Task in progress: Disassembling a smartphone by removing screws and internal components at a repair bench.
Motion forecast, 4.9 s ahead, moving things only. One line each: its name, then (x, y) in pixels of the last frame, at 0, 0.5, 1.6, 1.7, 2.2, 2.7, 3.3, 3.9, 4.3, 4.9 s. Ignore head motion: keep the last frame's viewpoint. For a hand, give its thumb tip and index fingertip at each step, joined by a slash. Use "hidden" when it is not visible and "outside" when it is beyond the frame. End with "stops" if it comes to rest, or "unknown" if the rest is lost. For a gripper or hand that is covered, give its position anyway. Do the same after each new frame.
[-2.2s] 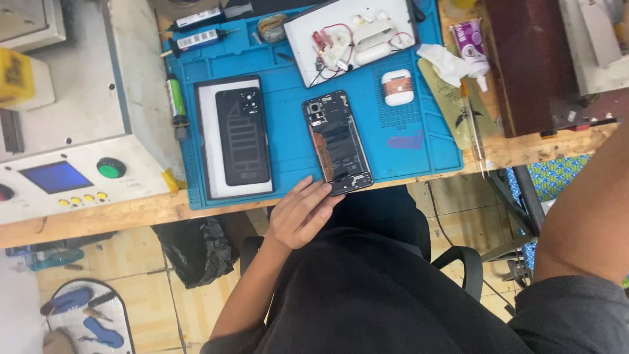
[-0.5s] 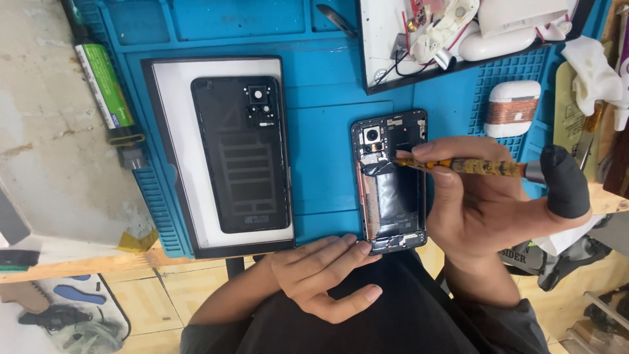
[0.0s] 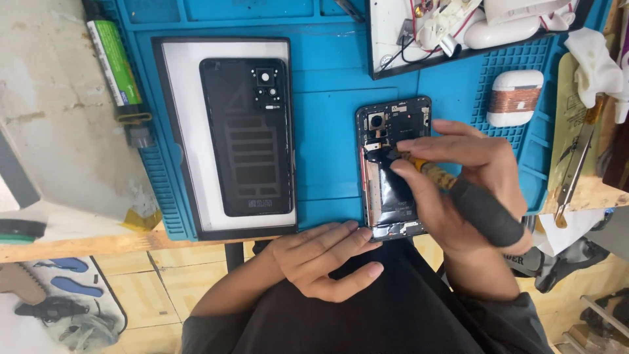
yellow-orange precision screwdriver: (434, 174) (446, 176) (458, 205) (444, 186) (456, 192) (463, 165) (454, 194) (519, 169) (536, 150) (512, 145)
left hand: (379, 244)/(377, 266) (413, 251)/(387, 223) (409, 348)/(375, 193) (423, 337)/(389, 210) outside/(374, 310) (375, 353)/(369, 322) (421, 223)/(433, 154) (405, 202)/(404, 169) (341, 197)/(328, 179) (256, 171)/(232, 145)
right hand: (394, 171)/(418, 153) (454, 198)/(493, 171) (473, 245)/(471, 165) (426, 201)/(466, 154) (427, 195)/(502, 187) (427, 159)/(508, 153) (452, 200)/(496, 164) (461, 150)/outside (479, 135)/outside (462, 143)/(576, 132)

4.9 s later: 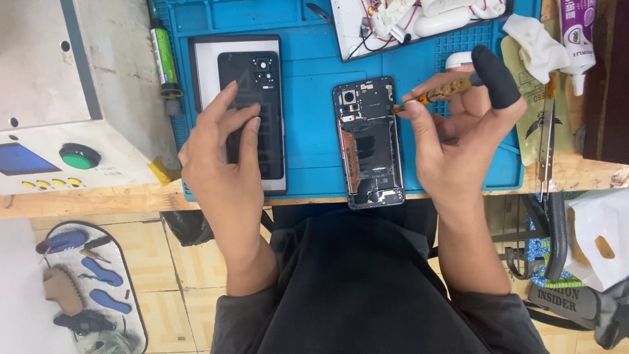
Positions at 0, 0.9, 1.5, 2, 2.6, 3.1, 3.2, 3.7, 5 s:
yellow-orange precision screwdriver: (444, 91) (424, 110) (427, 111) (419, 108) (473, 94) (387, 96) (376, 93) (348, 123) (345, 132)
left hand: (252, 120)/(233, 89) (345, 146)/(365, 107) (355, 176)/(368, 99) (355, 148)/(370, 71) (389, 136)/(379, 114) (259, 137)/(259, 123) (252, 136)/(252, 116) (259, 137)/(258, 109) (295, 221)/(265, 112)
right hand: (414, 101)/(478, 67) (447, 150)/(442, 88) (441, 160)/(436, 85) (426, 152)/(434, 79) (437, 96)/(540, 68) (366, 108)/(413, 68) (359, 108)/(397, 68) (331, 132)/(348, 111) (377, 188)/(347, 106)

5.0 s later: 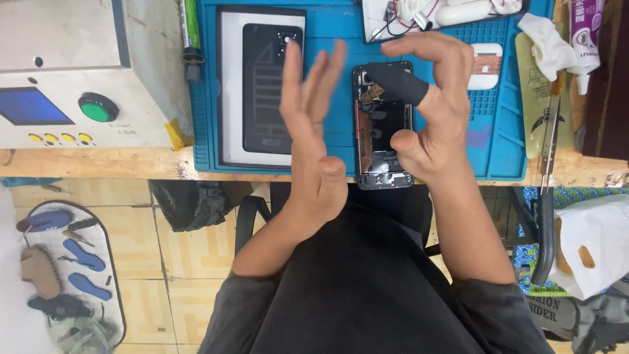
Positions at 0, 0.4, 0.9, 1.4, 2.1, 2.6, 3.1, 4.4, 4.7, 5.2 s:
yellow-orange precision screwdriver: (374, 93) (377, 91) (424, 62) (398, 72) (398, 72) (470, 37) (440, 39) (415, 55) (423, 62) (414, 56)
left hand: (324, 169)/(298, 67) (321, 169)/(300, 83) (347, 117)/(335, 94) (328, 114)/(326, 91) (337, 117)/(331, 91) (319, 105)/(318, 97) (283, 81)/(283, 59) (344, 176)/(267, 120) (378, 8)/outside (400, 33)/outside
right hand: (403, 146)/(375, 72) (388, 129)/(379, 66) (396, 75)/(465, 20) (380, 86)/(418, 31) (381, 86)/(425, 32) (437, 48)/(526, 0) (420, 55)/(483, 3) (407, 65)/(417, 39) (424, 66)/(425, 43) (410, 63)/(417, 42)

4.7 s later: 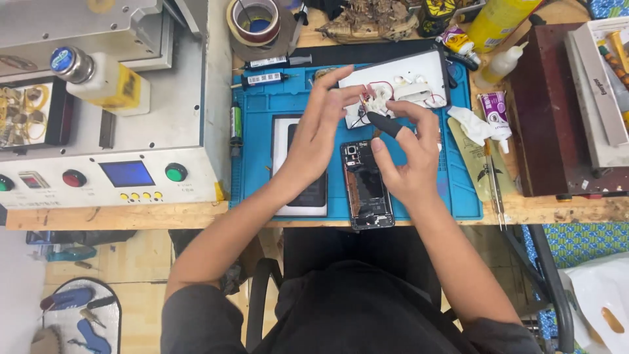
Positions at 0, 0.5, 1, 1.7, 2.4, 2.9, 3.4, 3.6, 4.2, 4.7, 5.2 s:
yellow-orange precision screwdriver: (375, 131) (373, 129) (373, 128) (374, 127) (381, 124) (407, 123) (400, 117) (401, 116) (382, 130) (387, 119) (385, 123)
left hand: (339, 105)/(350, 70) (352, 115)/(383, 95) (340, 108)/(370, 90) (356, 112)/(378, 88) (349, 105)/(360, 90) (365, 152)/(361, 147) (301, 155)/(300, 155) (303, 160)/(301, 156) (327, 130)/(326, 128) (392, 132)/(412, 108) (386, 134)/(389, 129)
right hand: (376, 133)/(375, 121) (371, 133)/(373, 122) (375, 131)/(375, 122) (376, 130)/(378, 122) (374, 132)/(389, 106) (402, 126)/(450, 100) (395, 122)/(416, 95) (394, 121)/(415, 96) (371, 135)/(392, 119) (382, 132)/(387, 102) (384, 130)/(386, 112)

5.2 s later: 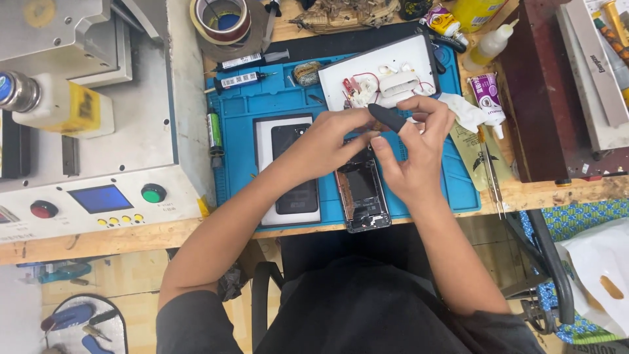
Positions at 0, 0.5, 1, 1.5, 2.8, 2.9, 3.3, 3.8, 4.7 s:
yellow-orange precision screwdriver: (376, 126) (378, 126) (374, 126) (376, 122) (410, 116) (411, 117) (401, 121) (379, 136) (371, 138)
left hand: (378, 135)/(381, 130) (364, 133)/(385, 110) (346, 134)/(383, 98) (347, 132)/(379, 89) (364, 144)/(379, 124) (360, 143)/(373, 125) (297, 144)/(314, 133) (291, 167)/(295, 145) (379, 151)/(389, 121)
right hand: (375, 134)/(376, 114) (383, 131)/(384, 109) (378, 127)/(381, 104) (376, 128)/(387, 111) (398, 121)/(449, 91) (401, 122)/(451, 94) (390, 129)/(418, 99) (366, 141)/(382, 119) (377, 139)/(381, 112)

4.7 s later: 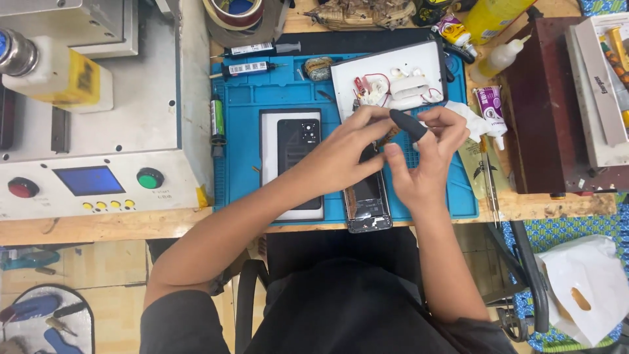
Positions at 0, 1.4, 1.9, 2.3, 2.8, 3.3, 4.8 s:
yellow-orange precision screwdriver: (383, 139) (393, 136) (394, 136) (394, 136) (400, 133) (396, 136) (387, 127)
left hand: (387, 152)/(401, 124) (372, 120)/(391, 86) (377, 133)/(402, 94) (375, 132)/(401, 95) (361, 108)/(386, 97) (358, 105)/(382, 96) (287, 135)/(301, 125)
right hand: (390, 141)/(395, 113) (398, 141)/(401, 118) (400, 140)/(402, 120) (398, 140)/(402, 121) (395, 139)/(413, 113) (383, 144)/(408, 117) (380, 135)/(409, 107)

